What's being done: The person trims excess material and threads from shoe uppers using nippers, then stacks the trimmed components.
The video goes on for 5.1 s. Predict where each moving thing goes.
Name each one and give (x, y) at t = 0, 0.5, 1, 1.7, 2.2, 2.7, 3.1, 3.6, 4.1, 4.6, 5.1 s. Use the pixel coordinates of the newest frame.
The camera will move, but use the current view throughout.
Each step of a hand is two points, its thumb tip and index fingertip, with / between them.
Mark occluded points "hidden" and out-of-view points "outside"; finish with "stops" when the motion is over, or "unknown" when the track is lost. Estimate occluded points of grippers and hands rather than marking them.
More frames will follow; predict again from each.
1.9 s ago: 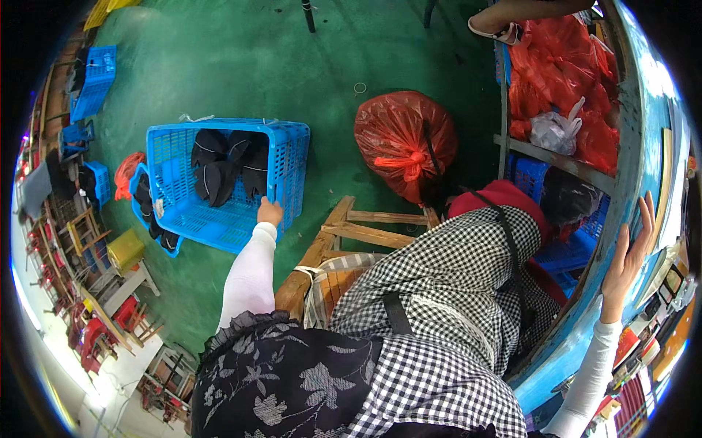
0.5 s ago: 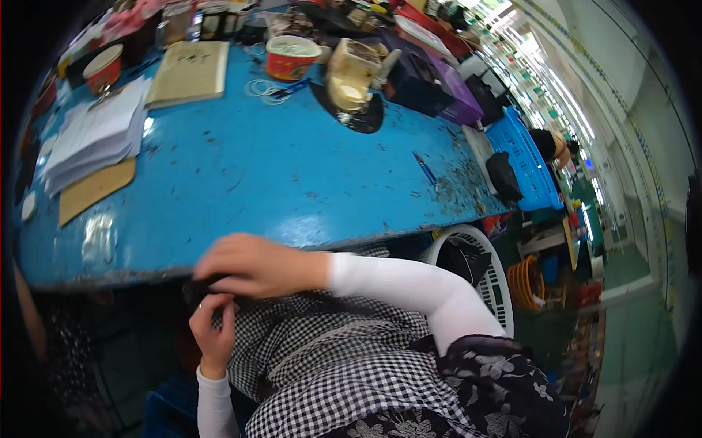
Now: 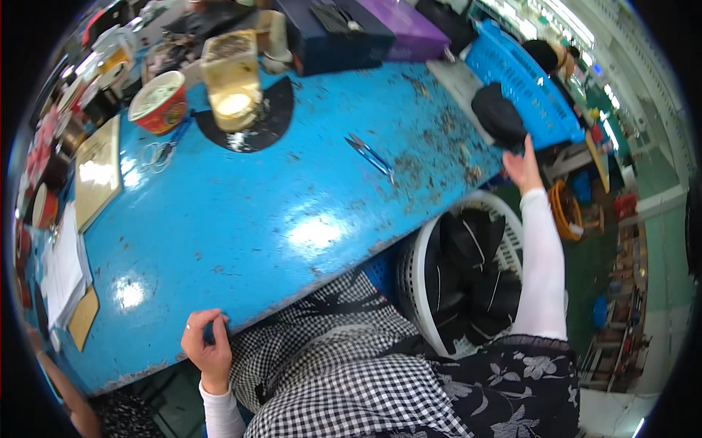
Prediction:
long black ribbon: hidden hidden hidden (312, 300) (319, 306) (252, 335) (232, 371) (258, 375) (279, 361) (213, 284) (263, 314)
stack of black shoe uppers: (498, 116) (496, 107) (467, 106) (218, 254) (208, 257) (208, 257) (208, 257) (208, 257) (208, 257) (208, 257) (239, 264)
left hand: (216, 316)/(216, 314) (203, 312)/(205, 309) (265, 298)/(246, 263) (170, 242)/(177, 220) (215, 364)/(207, 309) (204, 404)/(195, 393) (173, 434)/outside (224, 416)/(200, 384) (212, 398)/(246, 392) (183, 309)/(184, 309) (227, 317)/(230, 320)
right hand: (525, 135)/(511, 146) (518, 107)/(510, 114) (490, 130)/(482, 124) (329, 321)/(314, 305) (329, 322)/(325, 318) (304, 318)/(306, 317) (299, 320)/(302, 314) (267, 415)/(280, 408) (225, 368)/(222, 366) (239, 189)/(240, 167) (274, 218)/(263, 194)

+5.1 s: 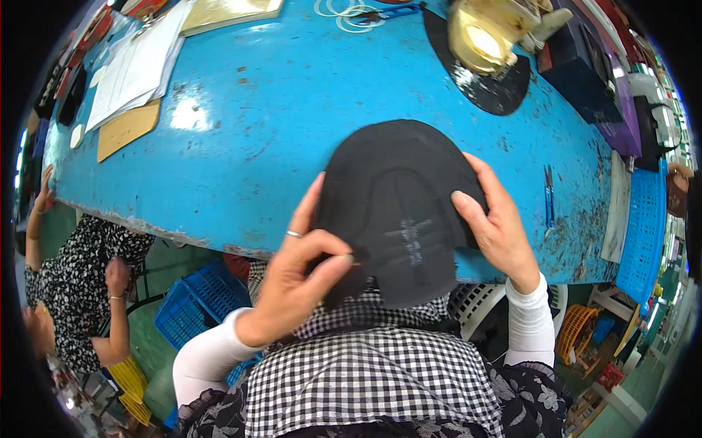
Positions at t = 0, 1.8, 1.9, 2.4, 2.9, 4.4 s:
blue thread nippers: (550, 197) (459, 219) (456, 210) (452, 212) (443, 215) (478, 224)
long black ribbon: (355, 258) (396, 190) (393, 187) (395, 185) (398, 185) (267, 209)
stack of black shoe uppers: (397, 214) (385, 233) stops
left hand: (337, 254)/(337, 259) (389, 198)/(386, 187) (388, 198)/(385, 187) (395, 201)/(394, 192) (393, 197)/(391, 190) (342, 114)/(346, 106)
right hand: (456, 193)/(454, 157) (453, 224)/(457, 210) (455, 221)/(461, 206) (443, 219)/(464, 199) (443, 214)/(462, 200) (440, 247)/(432, 232)

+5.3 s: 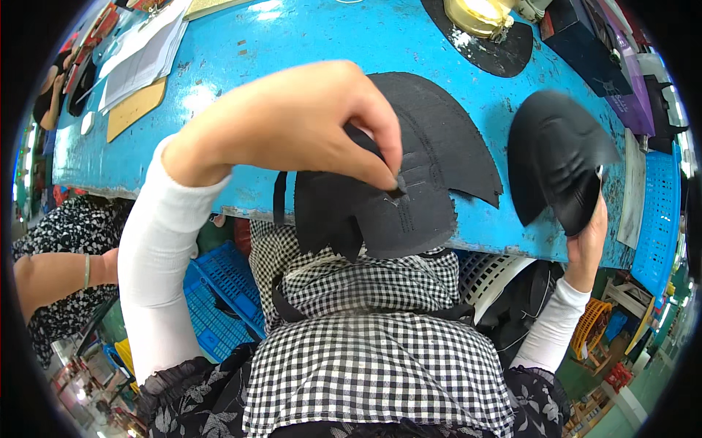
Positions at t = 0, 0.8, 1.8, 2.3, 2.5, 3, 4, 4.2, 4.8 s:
blue thread nippers: hidden (426, 198) (414, 145) (364, 218) (465, 209) (603, 200) (443, 162) (434, 149) (361, 212)
long black ribbon: (360, 139) (285, 199) (380, 120) (253, 142) (244, 148) (395, 154) (390, 139) (386, 136) (267, 134)
black shoe upper: (557, 155) (531, 146) (531, 146) (531, 146) (531, 146) hidden hidden hidden hidden
black shoe upper: (404, 170) (404, 170) (404, 170) (390, 160) (425, 125) (525, 130) stops
black shoe upper: hidden hidden hidden hidden (383, 174) (383, 174) (383, 174) (383, 174) (392, 159)
left hand: (384, 173)/(381, 161) (390, 180)/(388, 170) (370, 140)/(371, 127) (327, 12)/(333, 14) (325, 27)/(327, 31) (394, 177)/(393, 168) (373, 149)/(370, 135) (373, 146)/(372, 134) outside
right hand: (598, 188)/(585, 171) (444, 200)/(450, 192) (418, 155)/(439, 134) (397, 215)/(391, 172) (482, 156)/(476, 143) (602, 193)/(595, 183) (447, 164)/(449, 147) (436, 157)/(444, 141) (405, 204)/(393, 172)

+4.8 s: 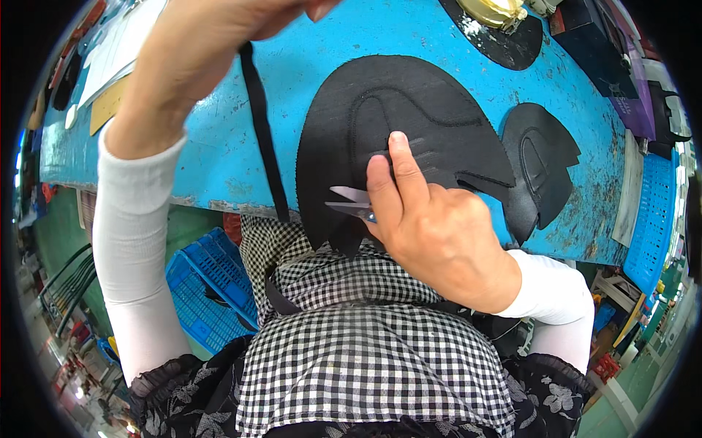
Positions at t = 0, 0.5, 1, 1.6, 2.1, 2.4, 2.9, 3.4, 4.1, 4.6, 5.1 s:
blue thread nippers: (360, 206) (409, 200) (460, 195) (433, 153) (456, 145) (361, 206) (452, 193) (529, 185) (431, 150) (447, 138) (419, 158)
long black ribbon: (261, 126) (380, 128) (389, 153) (384, 121) (383, 91) (259, 131) (372, 98) (399, 151) (383, 124) (383, 93) (241, 137)
black shoe upper: (395, 151) (564, 165) (539, 130) (539, 130) (539, 130) (539, 130) hidden hidden hidden hidden hidden
black shoe upper: hidden (399, 162) (399, 162) (399, 162) (399, 162) (397, 149) (565, 168) (537, 133) stops
black shoe upper: hidden hidden hidden hidden hidden hidden (404, 161) (404, 161) (404, 161) (404, 161) (391, 141)
left hand: outside (396, 157)/(396, 149) (388, 163)/(381, 140) (378, 136)/(377, 123) (380, 107)/(383, 100) outside (398, 137)/(389, 126) (395, 167)/(388, 152) (381, 133)/(373, 122) (373, 118)/(377, 108) outside
right hand: (406, 197)/(395, 164) (607, 200)/(599, 174) (480, 194)/(485, 180) (440, 158)/(448, 145) (433, 166)/(451, 143) (384, 200)/(394, 181) (603, 205)/(597, 179) (515, 187)/(520, 174) (444, 153)/(451, 140) (441, 160)/(453, 136) (418, 163)/(418, 135)

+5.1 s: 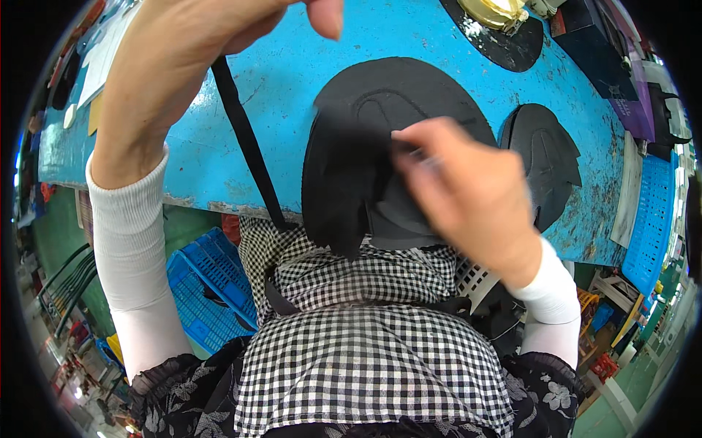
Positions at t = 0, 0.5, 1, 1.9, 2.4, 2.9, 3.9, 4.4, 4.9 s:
blue thread nippers: (422, 160) (613, 212) (436, 195) (442, 139) (368, 187) (390, 176) (433, 155) (452, 141) (358, 185)
long black ribbon: (244, 137) (408, 142) (406, 126) (415, 119) (282, 128) (400, 134) (402, 119) (396, 99) (262, 133)
black shoe upper: (395, 142) (540, 168) (540, 168) (540, 168) (540, 168) hidden hidden hidden hidden
black shoe upper: hidden (399, 161) (399, 161) (399, 161) (404, 150) (554, 185) (545, 147) stops
left hand: outside (407, 170)/(403, 160) (407, 142)/(399, 120) (398, 126)/(402, 117) (408, 7)/(412, 9) (404, 170)/(400, 159) (395, 131)/(391, 116) (395, 117)/(393, 106) (378, 12)/(377, 11)
right hand: (422, 165)/(421, 137) (606, 209)/(598, 194) (449, 196)/(458, 187) (439, 151)/(459, 138) (400, 186)/(403, 154) (599, 208)/(593, 192) (445, 163)/(456, 151) (439, 155)/(459, 140) (375, 197)/(394, 154)

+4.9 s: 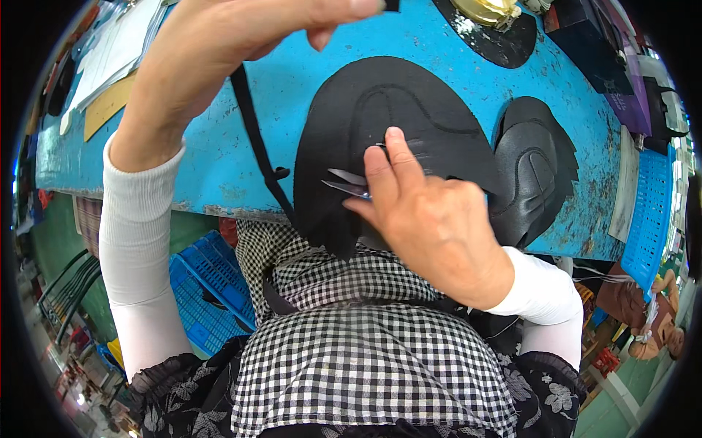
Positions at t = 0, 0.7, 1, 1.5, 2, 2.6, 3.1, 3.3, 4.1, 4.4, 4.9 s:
blue thread nippers: (353, 186) (558, 207) (591, 214) (428, 191) (445, 144) (364, 189) (577, 204) (602, 209) (436, 173) (444, 142) (403, 182)
long black ribbon: (254, 137) (378, 122) (393, 140) (389, 134) (384, 119) (275, 129) (370, 105) (389, 143) (382, 125) (381, 121) (282, 130)
black shoe upper: (392, 151) (571, 178) (536, 141) (536, 141) (536, 141) (536, 141) hidden hidden hidden hidden hidden
black shoe upper: hidden (396, 164) (396, 164) (396, 164) (396, 164) (392, 151) (578, 162) (532, 137) stops
left hand: (367, 11)/(367, 10) (397, 149)/(390, 140) (393, 166)/(391, 160) (389, 147)/(383, 131) (381, 134)/(375, 120) (370, 31)/(368, 32) (397, 139)/(388, 129) (396, 174)/(392, 163) (380, 137)/(372, 122) (372, 137)/(373, 124) (366, 47)/(365, 51)
right hand: (370, 198)/(389, 154) (599, 203)/(591, 182) (596, 206)/(588, 191) (442, 194)/(447, 183) (445, 152)/(455, 134) (405, 190)/(406, 176) (596, 201)/(597, 173) (602, 208)/(593, 193) (444, 180)/(448, 167) (438, 154)/(452, 133) (428, 184)/(421, 159)

